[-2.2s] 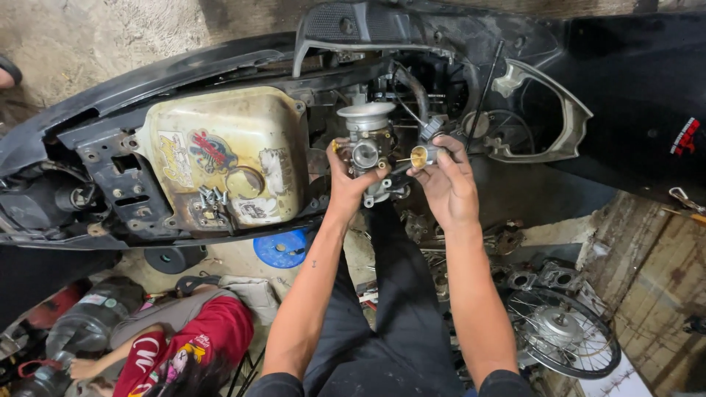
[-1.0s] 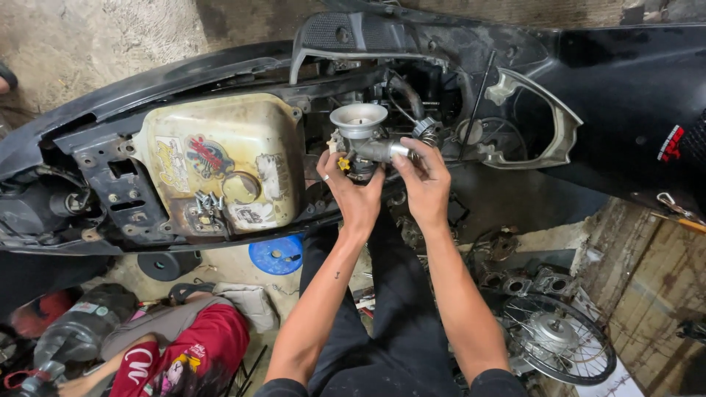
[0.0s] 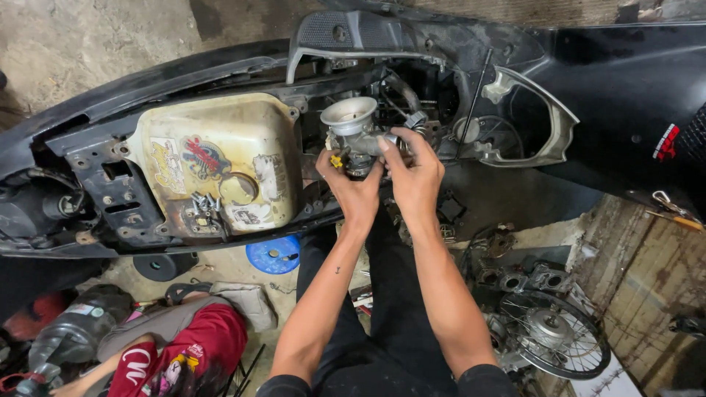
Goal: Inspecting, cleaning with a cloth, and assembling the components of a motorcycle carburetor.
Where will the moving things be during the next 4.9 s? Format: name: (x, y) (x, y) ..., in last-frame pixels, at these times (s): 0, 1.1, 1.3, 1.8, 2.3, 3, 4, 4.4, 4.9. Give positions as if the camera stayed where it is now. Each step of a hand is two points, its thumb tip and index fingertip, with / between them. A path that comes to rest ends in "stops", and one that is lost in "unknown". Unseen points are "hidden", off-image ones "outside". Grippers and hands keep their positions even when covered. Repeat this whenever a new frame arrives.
silver carburetor with flared intake: (353, 141) (355, 145) (359, 143) (363, 145) (371, 151) (366, 153) (352, 150) stops
throttle slide with spring and cap: (404, 137) (402, 138) (403, 137) (406, 138) (397, 143) (378, 137) (369, 136) stops
right hand: (385, 145)/(393, 132) (390, 158)/(384, 138) (389, 158)/(385, 134) (391, 156)/(433, 107) (415, 120)/(406, 107) (390, 133)/(394, 123) (367, 145)/(377, 142) (374, 148)/(367, 126) (371, 147)/(367, 124)

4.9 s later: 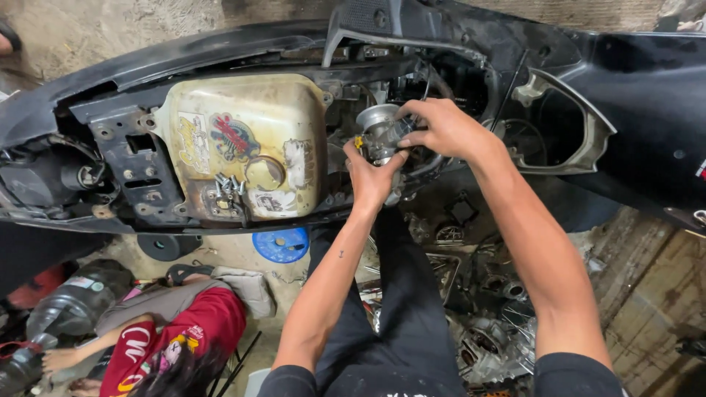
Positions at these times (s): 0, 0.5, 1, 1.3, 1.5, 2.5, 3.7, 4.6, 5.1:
silver carburetor with flared intake: (379, 138) (373, 132) (375, 130) (369, 129) (367, 127) (369, 127) (375, 138) stops
left hand: (407, 152)/(361, 141) (405, 152)/(356, 137) (403, 151)/(355, 135) (396, 147)/(352, 131) (396, 148)/(349, 131) (395, 145)/(348, 130) (406, 156)/(359, 142) (405, 152)/(357, 139) (405, 150)/(357, 137)
right hand: (401, 140)/(398, 116) (392, 131)/(399, 115) (397, 125)/(401, 110) (391, 125)/(407, 120) (386, 113)/(414, 130) (388, 114)/(420, 131) (391, 133)/(414, 130) (393, 137)/(406, 119) (394, 132)/(406, 119)

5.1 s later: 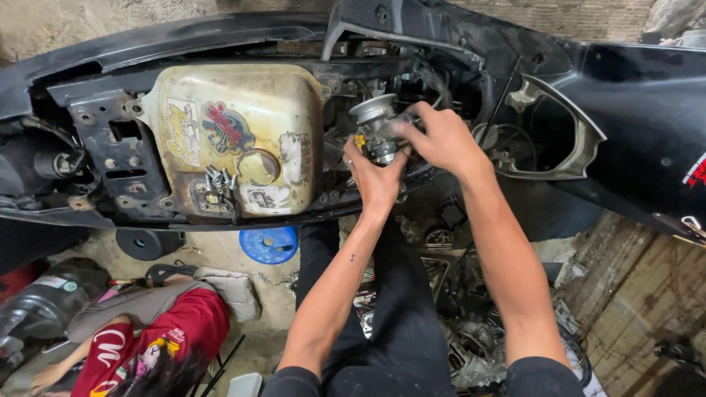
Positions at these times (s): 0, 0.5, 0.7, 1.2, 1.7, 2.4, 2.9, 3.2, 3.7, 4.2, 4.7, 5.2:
left hand: (405, 148)/(356, 134) (406, 151)/(357, 136) (408, 151)/(358, 136) (410, 150)/(361, 140) (408, 150)/(357, 137) (406, 155)/(356, 140) (408, 160)/(364, 137) (408, 157)/(366, 132) (413, 152)/(369, 132) (414, 165)/(368, 139) (415, 165)/(365, 141) (405, 165)/(358, 143)

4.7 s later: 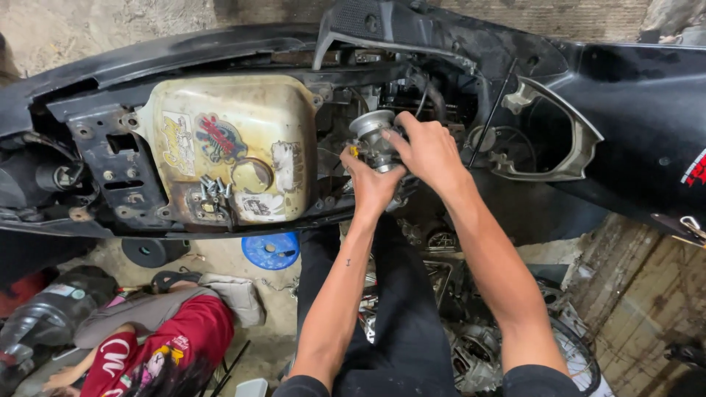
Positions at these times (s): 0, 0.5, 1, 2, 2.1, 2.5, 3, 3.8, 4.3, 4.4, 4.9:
right hand: (388, 137)/(397, 129) (380, 144)/(390, 126) (382, 145)/(388, 128) (379, 147)/(388, 124) (390, 151)/(381, 124) (389, 147)/(381, 121) (389, 154)/(384, 125) (386, 153)/(377, 131) (389, 155)/(381, 132) (387, 153)/(382, 126) (382, 157)/(394, 119)

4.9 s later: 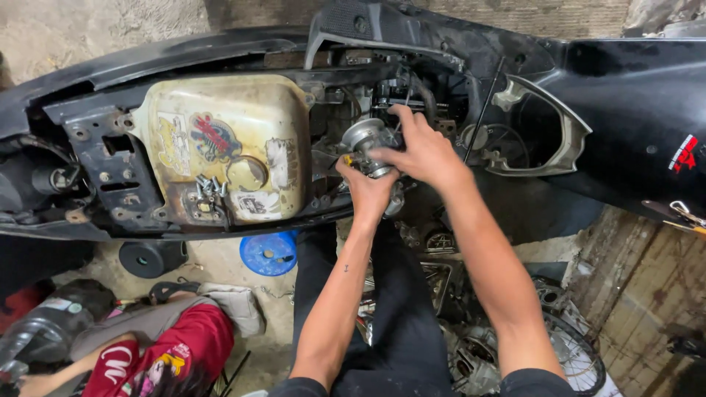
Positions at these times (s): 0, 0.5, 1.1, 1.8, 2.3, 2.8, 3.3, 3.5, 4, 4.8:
silver carburetor with flared intake: (370, 150) (370, 150) (367, 146) (370, 149) (379, 151) (373, 163) (362, 159) (360, 160) (371, 163) (372, 168)
throttle slide with spring and cap: (390, 141) (390, 140) (388, 133) (394, 123) (407, 119) (415, 105) hidden hidden hidden hidden
left hand: (399, 170)/(353, 155) (399, 168)/(353, 153) (395, 164)/(345, 146) (395, 166)/(342, 153) (402, 172)/(353, 153) (395, 174)/(338, 172) (387, 181)/(339, 164) (384, 180)/(335, 164) (396, 186)/(347, 167) (391, 189)/(347, 170)
right hand: (375, 151)/(385, 115) (377, 143)/(381, 125) (376, 129)/(381, 118) (390, 102)/(394, 100) (418, 82)/(406, 100) (438, 58)/(410, 80) (418, 143)/(417, 145) (426, 170)/(427, 162) (428, 161)/(445, 153) (425, 158)/(443, 143)

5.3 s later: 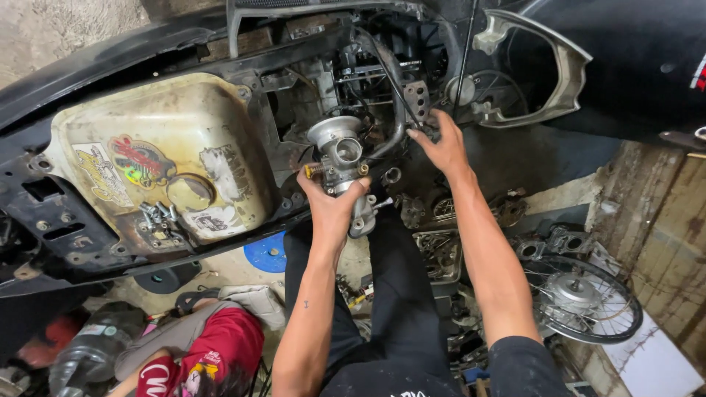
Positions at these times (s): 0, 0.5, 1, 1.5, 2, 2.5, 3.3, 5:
silver carburetor with flared intake: (342, 159) (399, 205) (395, 248) (420, 277) (425, 254) (410, 244) (393, 257) (428, 225)
left hand: (370, 181)/(319, 165) (412, 245)/(371, 194) (406, 286)/(389, 231) (408, 311)/(423, 273) (419, 302)/(445, 312) (399, 254)/(407, 246) (385, 298)/(397, 267) (422, 246)/(429, 211)
right hand: (411, 133)/(428, 115) (457, 177)/(457, 170) (429, 239)/(428, 232) (426, 287)/(426, 275) (414, 280)/(412, 257) (407, 256)/(412, 226) (405, 249)/(411, 239) unknown

